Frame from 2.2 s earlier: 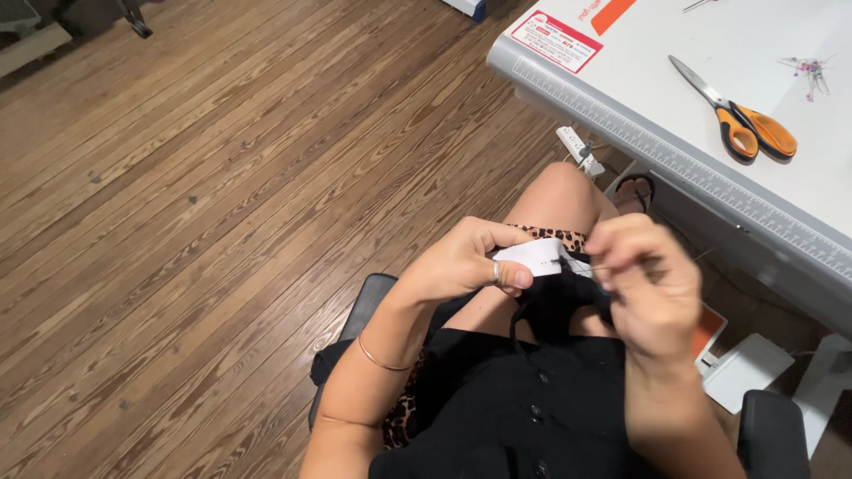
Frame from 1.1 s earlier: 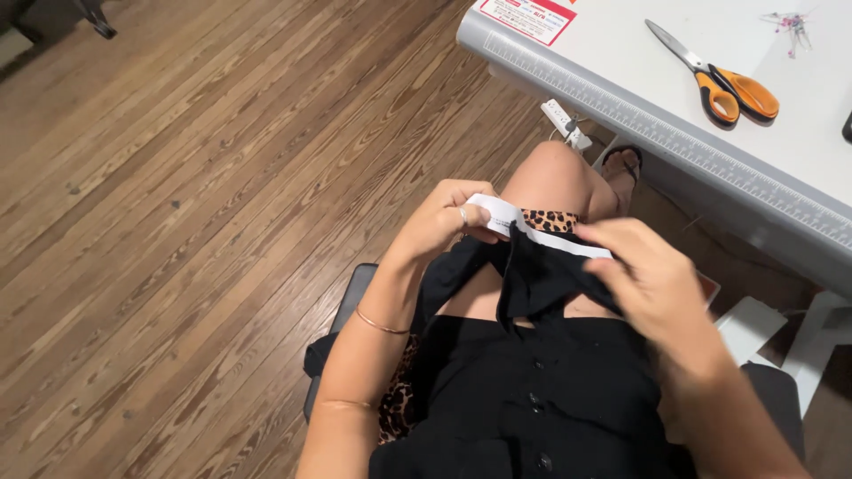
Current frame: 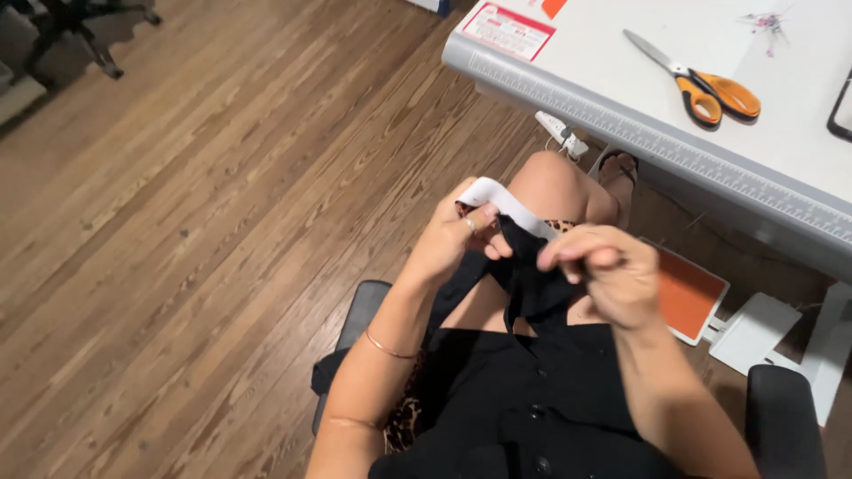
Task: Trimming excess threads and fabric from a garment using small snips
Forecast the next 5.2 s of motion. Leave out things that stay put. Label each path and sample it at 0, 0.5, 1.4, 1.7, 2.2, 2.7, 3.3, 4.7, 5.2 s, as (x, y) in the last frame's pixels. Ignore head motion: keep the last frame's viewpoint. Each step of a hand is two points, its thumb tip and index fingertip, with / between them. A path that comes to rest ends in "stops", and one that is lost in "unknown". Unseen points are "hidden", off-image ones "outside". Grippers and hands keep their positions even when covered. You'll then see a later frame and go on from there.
black garment with leopard-print trim: (532, 266) (525, 270) (525, 262) (524, 262) (522, 260) (520, 259) (493, 268) (524, 286) (525, 285)
small blue thread snips: (546, 250) (554, 248) hidden hidden (605, 246) hidden hidden (558, 289) (585, 262)
left hand: (495, 210)/(498, 201) (513, 216)/(512, 208) (485, 196)/(488, 203) (469, 185)/(465, 201) (475, 188)/(476, 198) (480, 202)/(495, 208) (463, 199)/(471, 201) (518, 241)/(520, 184) (521, 255)/(528, 212)
right hand: (601, 256)/(557, 255) (507, 239)/(521, 255) (538, 250)/(540, 254) (640, 310)/(673, 331) (559, 237)/(565, 193) (519, 218)/(523, 229) (468, 256)/(471, 278) (539, 244)/(551, 233) (521, 252)/(544, 239)

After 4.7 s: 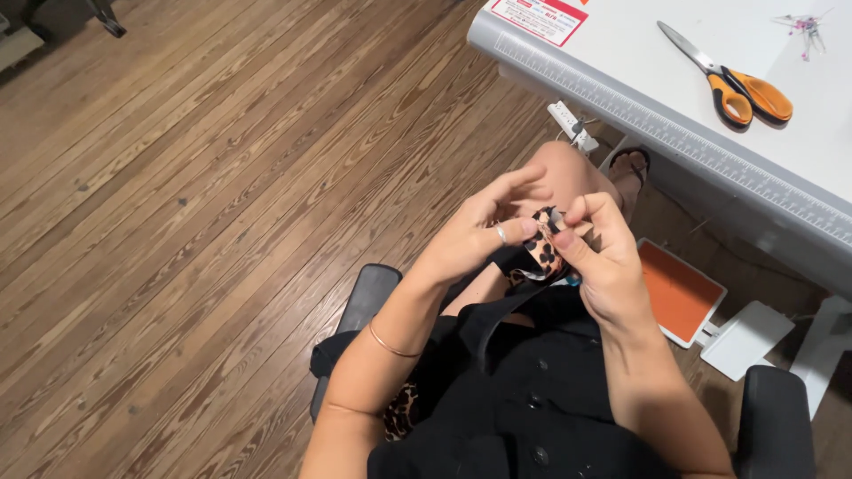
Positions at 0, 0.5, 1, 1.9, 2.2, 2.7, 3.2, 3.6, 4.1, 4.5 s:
black garment with leopard-print trim: (539, 273) (542, 272) (543, 269) (535, 266) (543, 264) (526, 267) (517, 253) (534, 254) (544, 262) (536, 265)
small blue thread snips: (572, 278) (606, 253) (616, 267) (597, 251) (591, 247) (554, 206) (530, 327) (598, 243) (586, 240) (576, 237)
left hand: (538, 226)/(543, 169) (541, 241)/(552, 198) (527, 231)/(528, 188) (507, 196)/(517, 164) (530, 208)/(534, 191) (536, 215)/(540, 194) (470, 154)/(469, 141) (497, 179)/(496, 161) (514, 200)/(524, 175) (531, 211)/(531, 173)
right hand: (557, 231)/(570, 222) (542, 237)/(566, 226) (630, 230)/(620, 234) (517, 220)/(522, 233) (616, 201)/(592, 217) (548, 232)/(539, 234) (511, 268)/(506, 277) (587, 183)/(568, 172) (617, 185)/(616, 187) (541, 205)/(530, 202)

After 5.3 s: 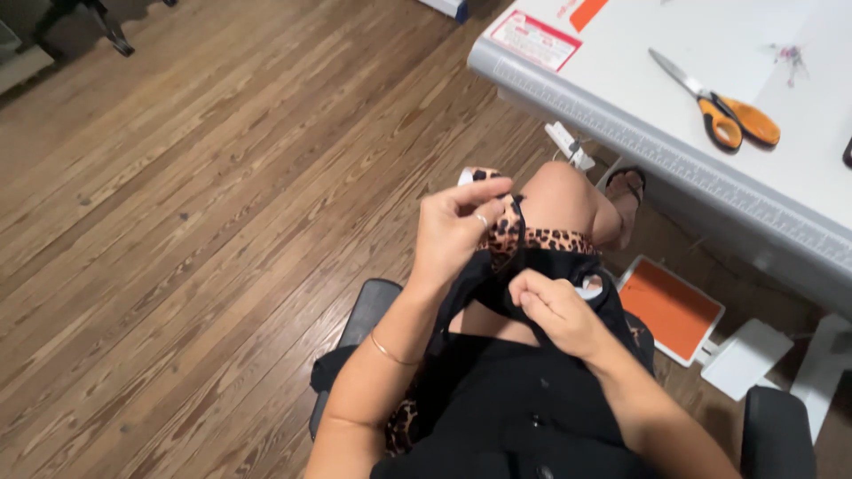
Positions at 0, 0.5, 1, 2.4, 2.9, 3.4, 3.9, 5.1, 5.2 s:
black garment with leopard-print trim: (530, 263) (546, 276) (544, 277) (533, 277) (533, 266) (531, 278) (525, 274) (538, 295) (549, 293)
small blue thread snips: (595, 259) (606, 264) hidden (566, 281) (562, 288) (558, 294) hidden hidden (621, 290)
left hand: (504, 203)/(506, 178) (522, 216)/(519, 179) (531, 225)/(529, 181) (530, 226)/(537, 218) (502, 202)/(516, 180) (544, 219)/(538, 228) (519, 204)/(520, 203) (548, 233)/(544, 244) (543, 225)/(541, 233)
right hand: (521, 292)/(513, 300) (564, 241)/(561, 223) (591, 219)/(580, 225) (554, 225)/(545, 237) (525, 264)/(531, 226) (535, 245)/(525, 268) (504, 282)/(497, 311) (571, 250)/(566, 269) (588, 263)/(585, 286)

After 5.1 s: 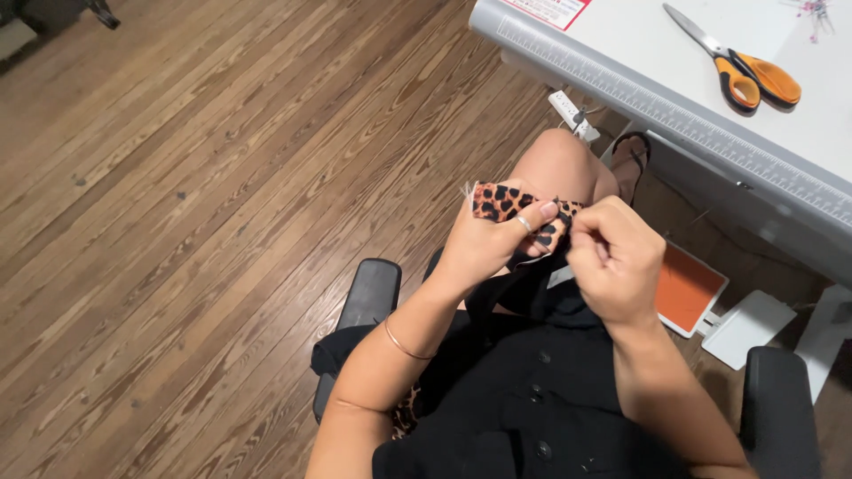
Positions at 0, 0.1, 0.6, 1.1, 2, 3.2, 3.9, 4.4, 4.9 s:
black garment with leopard-print trim: (543, 266) (554, 264) (560, 254) (545, 259) (549, 249) (539, 257) (543, 250) (567, 250) (555, 245)
small blue thread snips: hidden (628, 260) (595, 269) (577, 313) (551, 319) (615, 233) (658, 229) (709, 234) (670, 238)
left hand: (553, 204)/(548, 215) (548, 196)/(546, 204) (555, 189)/(562, 183) (515, 202)/(510, 200) (531, 198)/(533, 191) unknown
right hand: (577, 220)/(572, 241) (595, 233)/(591, 257) (589, 243)/(585, 217) (609, 250)/(595, 244) (553, 331)/(556, 323) (599, 212)/(585, 212) (625, 213)/(616, 208) (662, 218)/(652, 209) (622, 234)/(624, 205)

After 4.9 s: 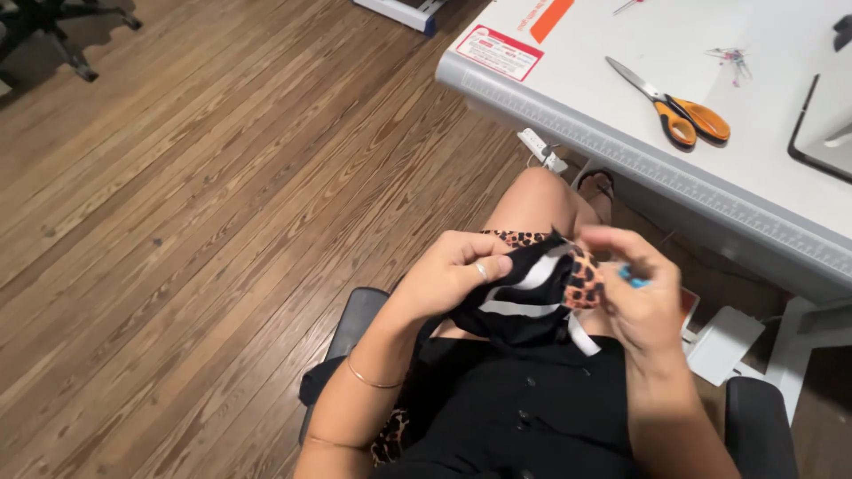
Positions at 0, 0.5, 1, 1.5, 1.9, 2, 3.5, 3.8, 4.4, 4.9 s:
black garment with leopard-print trim: (530, 286) (531, 290) (530, 294) (545, 295) (550, 296) (553, 296) (524, 299) stops
small blue thread snips: (631, 277) (631, 258) (631, 240) (603, 271) (650, 282) (648, 281) (591, 276) (585, 273) (598, 269) (585, 275)
left hand: (510, 266)/(505, 279) (529, 275)/(536, 268) (531, 277)/(536, 276) (546, 278)/(558, 252) (544, 289)/(554, 302) (545, 288)/(557, 301) (526, 270)/(523, 263) (535, 268)/(543, 262) (528, 261)/(533, 249) (529, 273)/(533, 261)
right hand: (590, 271)/(589, 244) (557, 235)/(563, 252) (591, 221)/(615, 196) (559, 257)/(556, 254) (601, 255)/(605, 255) (596, 253)/(599, 253) (562, 257)/(545, 245) (557, 257)/(541, 245) (562, 249)/(552, 250) (548, 256)/(542, 270)

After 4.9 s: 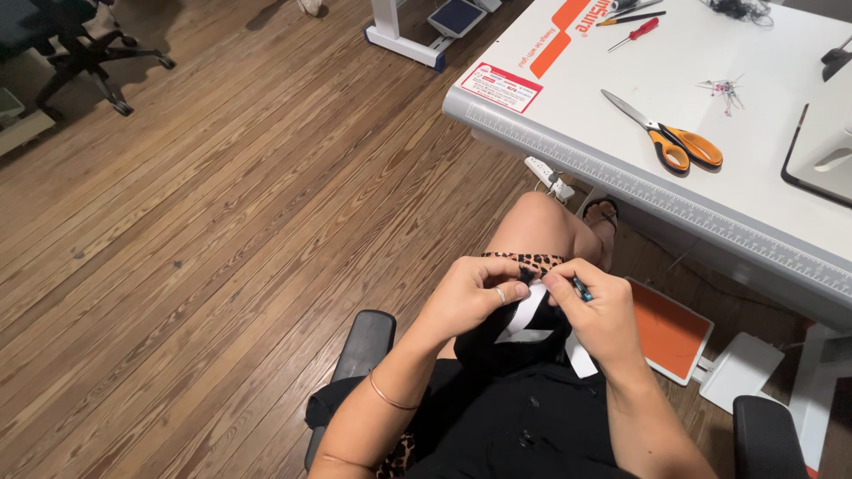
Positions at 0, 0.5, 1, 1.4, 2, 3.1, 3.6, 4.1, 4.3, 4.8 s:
black garment with leopard-print trim: (523, 317) (521, 320) (538, 324) (555, 314) (542, 314) (529, 319) (533, 318) (537, 318) (543, 311) (539, 305)
small blue thread snips: (582, 289) (581, 292) (585, 321) (614, 297) (641, 295) (600, 304) (620, 304) (607, 295) (608, 287) hidden
left hand: (531, 289)/(535, 278) (530, 298)/(536, 280) (539, 302)/(559, 266) (559, 307)/(556, 259) (552, 318)/(547, 319) (539, 299)/(530, 300) (535, 290)/(537, 289) (546, 296)/(550, 291) (559, 319)/(558, 315) (565, 320)/(540, 326)
right hand: (549, 273)/(543, 287) (548, 276)/(542, 287) (557, 297)/(537, 282) (572, 282)/(581, 284) (615, 268)/(603, 303) (565, 293)/(566, 304) (597, 279)/(592, 250) (580, 274)/(568, 284) (574, 273)/(571, 286) (635, 227)/(633, 240)

